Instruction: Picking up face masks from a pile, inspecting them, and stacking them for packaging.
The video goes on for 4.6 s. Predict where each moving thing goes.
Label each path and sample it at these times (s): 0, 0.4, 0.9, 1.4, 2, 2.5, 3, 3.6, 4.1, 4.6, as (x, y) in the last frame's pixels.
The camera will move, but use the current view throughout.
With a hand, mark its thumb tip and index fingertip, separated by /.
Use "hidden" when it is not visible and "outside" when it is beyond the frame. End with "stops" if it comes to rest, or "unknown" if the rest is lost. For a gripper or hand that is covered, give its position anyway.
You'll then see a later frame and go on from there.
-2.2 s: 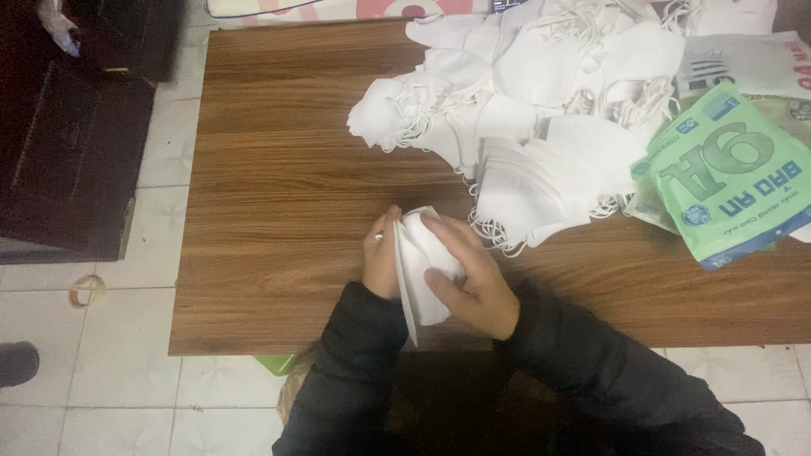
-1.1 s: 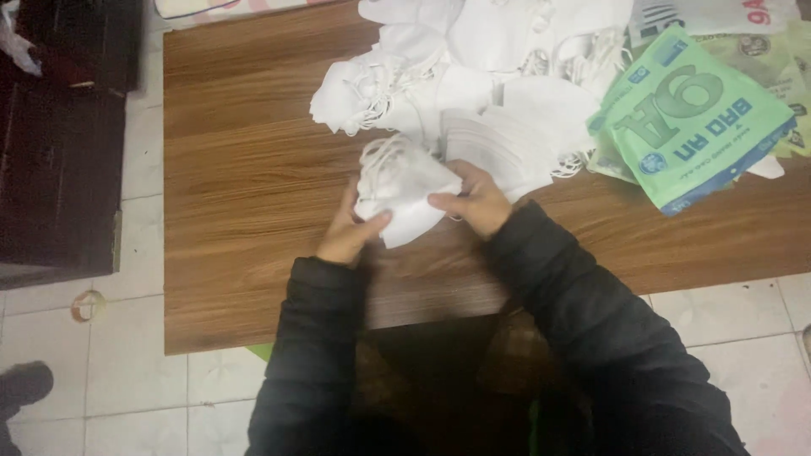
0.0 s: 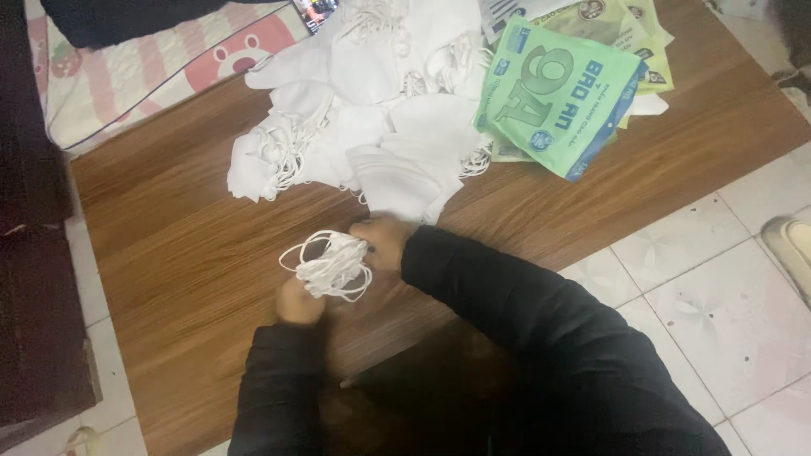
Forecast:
stack of white face masks: (333, 263) (340, 268) (328, 261) (321, 261) (326, 248) (332, 250) (334, 247) (331, 253) (336, 255) (335, 259)
left hand: (333, 282)/(317, 273) (346, 290)/(327, 271) (333, 278)/(323, 264) (339, 270)/(316, 248) (366, 276)/(320, 239) (231, 269)/(296, 241) (281, 258)/(306, 249) (284, 260)/(308, 255) (299, 271)/(311, 256) (301, 272)/(317, 252)
right hand: (361, 254)/(345, 236) (356, 261)/(347, 236) (336, 266)/(340, 247) (318, 260)/(325, 245) (338, 269)/(336, 241) (322, 257)/(329, 231) (330, 239)/(337, 223) (325, 233)/(328, 231) (330, 227)/(336, 231) (325, 235)/(330, 238)

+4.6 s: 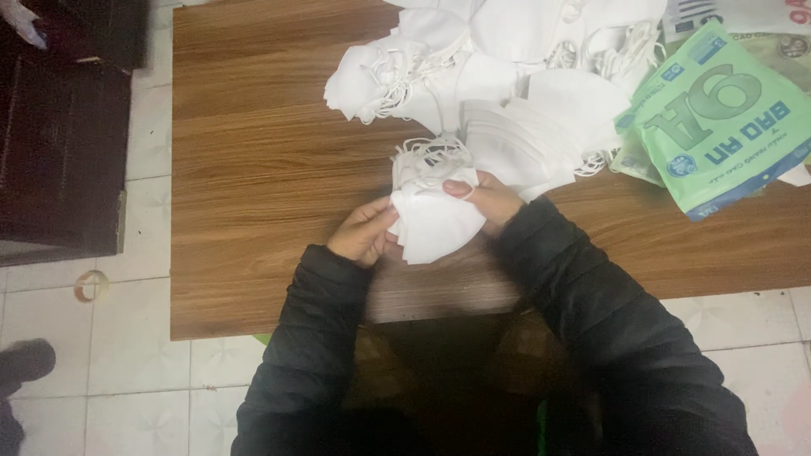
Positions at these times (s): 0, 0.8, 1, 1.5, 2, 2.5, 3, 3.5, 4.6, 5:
stack of white face masks: (435, 209) (408, 190) (413, 187) (407, 187) (410, 193) (410, 197) (410, 206) (409, 196) (418, 187) (414, 176)
left hand: (400, 209)/(415, 195) (387, 205)/(393, 185) (390, 206)/(402, 189) (398, 209)/(409, 191) (390, 202)/(409, 192) (384, 195)/(409, 191) (400, 214)/(415, 203) (407, 216)/(414, 199) (411, 218)/(406, 176) (417, 209)/(407, 181)
right hand: (439, 182)/(435, 186) (416, 249)/(396, 201) (442, 190)/(431, 177) (420, 217)/(408, 190) (426, 215)/(412, 187) (419, 223)/(410, 194) (419, 210)/(407, 195) (421, 214)/(407, 184) (422, 203)/(441, 143) (427, 206)/(466, 124)

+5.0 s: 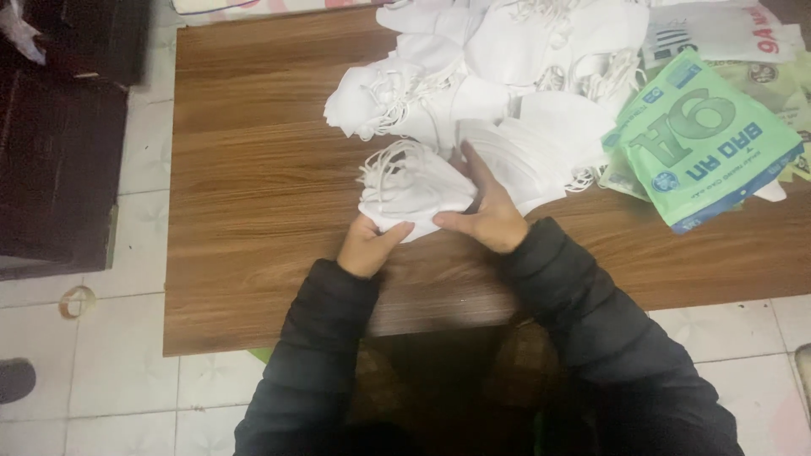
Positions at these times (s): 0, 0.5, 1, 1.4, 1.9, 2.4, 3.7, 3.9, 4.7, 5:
stack of white face masks: (413, 191) (401, 200) (402, 203) (403, 205) (407, 206) (404, 203) (410, 195) (413, 194) stops
left hand: (416, 223)/(406, 197) (416, 220)/(406, 195) (412, 230)/(411, 203) (411, 232)/(411, 207) (413, 235)/(414, 211) (424, 230)/(410, 197) (418, 223)/(413, 196) (424, 235)/(416, 198) (443, 253)/(439, 210) (451, 248)/(446, 216)
right hand: (426, 220)/(463, 142) (444, 203)/(452, 152) (462, 199)/(451, 160) (433, 228)/(440, 161) (416, 232)/(437, 167) (430, 212)/(445, 180) (478, 181)/(475, 144) (443, 196)/(455, 158) (433, 207)/(447, 159) (436, 204)/(448, 159)

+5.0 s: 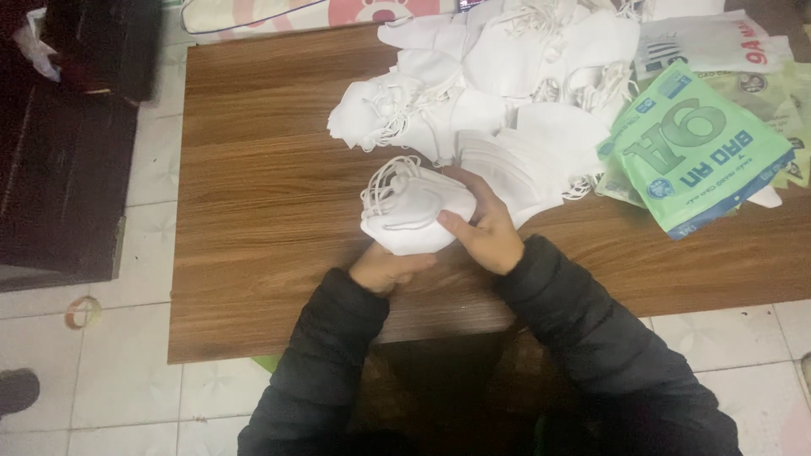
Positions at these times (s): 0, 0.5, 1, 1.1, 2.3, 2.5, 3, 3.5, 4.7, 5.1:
stack of white face masks: (414, 209) (429, 212) (407, 205) (407, 207) (392, 207) (324, 202) (287, 219) (431, 252) (424, 232) (417, 239)
green 9A mask bag: (697, 147) (697, 147) (697, 147) (697, 147) (705, 101) (506, 81) (381, 240) (337, 235) (337, 224) (339, 235)
left hand: (450, 255)/(445, 223) (445, 252)/(431, 254) (421, 248)/(421, 232) (422, 248)/(420, 217) (419, 242)/(399, 259) (367, 229)/(346, 255) (341, 251)/(327, 281) (423, 290)/(420, 273) (383, 244)/(377, 238) (383, 244)/(378, 241)
right hand: (436, 212)/(447, 169) (475, 201)/(494, 158) (776, 198)/outside (753, 212)/(775, 218) (651, 165)/(662, 158) (503, 195)/(505, 184) (423, 235)/(424, 232) (436, 260)/(408, 215) (428, 235)/(436, 208) (424, 238)/(423, 212)

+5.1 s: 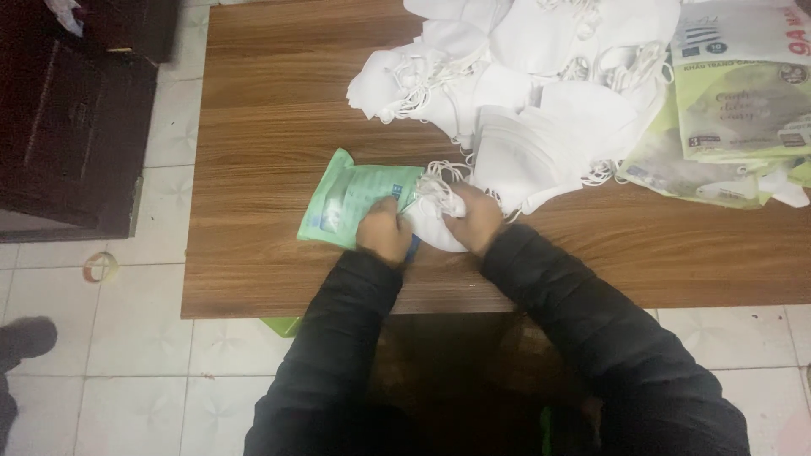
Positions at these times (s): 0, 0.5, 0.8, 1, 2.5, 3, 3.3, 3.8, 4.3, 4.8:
stack of white face masks: (435, 213) (430, 225) (432, 220) (431, 215) hidden (374, 257) hidden hidden hidden hidden
green 9A mask bag: (357, 203) (369, 199) (365, 193) (369, 191) (400, 209) (376, 263) (294, 192) (268, 129) stops
left hand: (400, 217)/(394, 213) (407, 216)/(402, 212) (418, 220)/(412, 220) (418, 217)/(414, 218) (390, 219)/(394, 209) (340, 255)/(344, 242) (135, 286)/(139, 281) (288, 248)/(294, 242) (403, 182)/(405, 169) (420, 177)/(426, 170)
right hand: (443, 213)/(443, 186) (416, 227)/(426, 209) (407, 209)/(414, 196) (410, 215)/(409, 201) (425, 226)/(430, 215) (421, 255)/(422, 239) (328, 182)/(327, 174) (308, 120)/(320, 106) (517, 149)/(521, 131) (495, 163)/(494, 144)

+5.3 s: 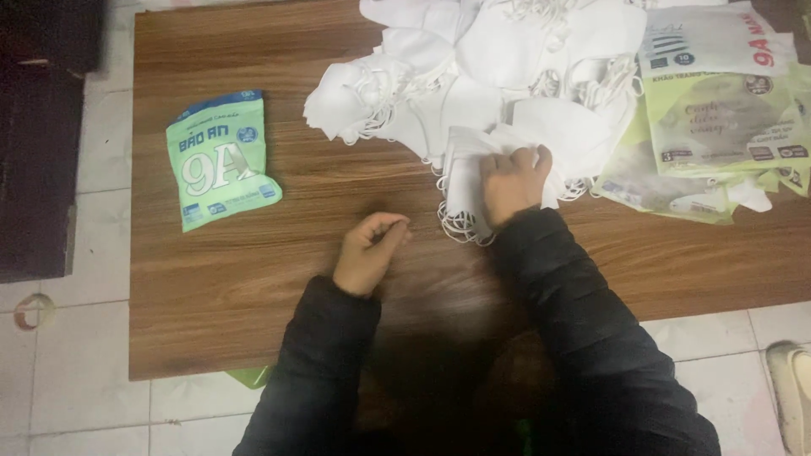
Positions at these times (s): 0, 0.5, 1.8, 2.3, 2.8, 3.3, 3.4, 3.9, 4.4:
white face mask: (479, 175) (420, 239) (411, 240) (392, 220) (407, 240) (409, 239) (411, 233) (406, 232) hidden
white face mask: hidden hidden (473, 183) (452, 213) (430, 241) (426, 239) (419, 229) (412, 228) hidden
white face mask: hidden hidden hidden hidden hidden hidden hidden (470, 186) (435, 241)
left hand: (403, 225)/(407, 218) (415, 228)/(402, 205) (397, 219)/(398, 214) (380, 212)/(382, 203) (398, 218)/(400, 207) (398, 220)/(400, 209) (394, 216)/(398, 206) stops
right hand: (493, 163)/(488, 163) (437, 227)/(434, 216) (485, 185)/(485, 168) (460, 192)/(456, 180) (432, 220)/(428, 218) (429, 212)/(425, 208) (442, 192)/(445, 185) (484, 176)/(481, 169) (438, 208)/(435, 201)

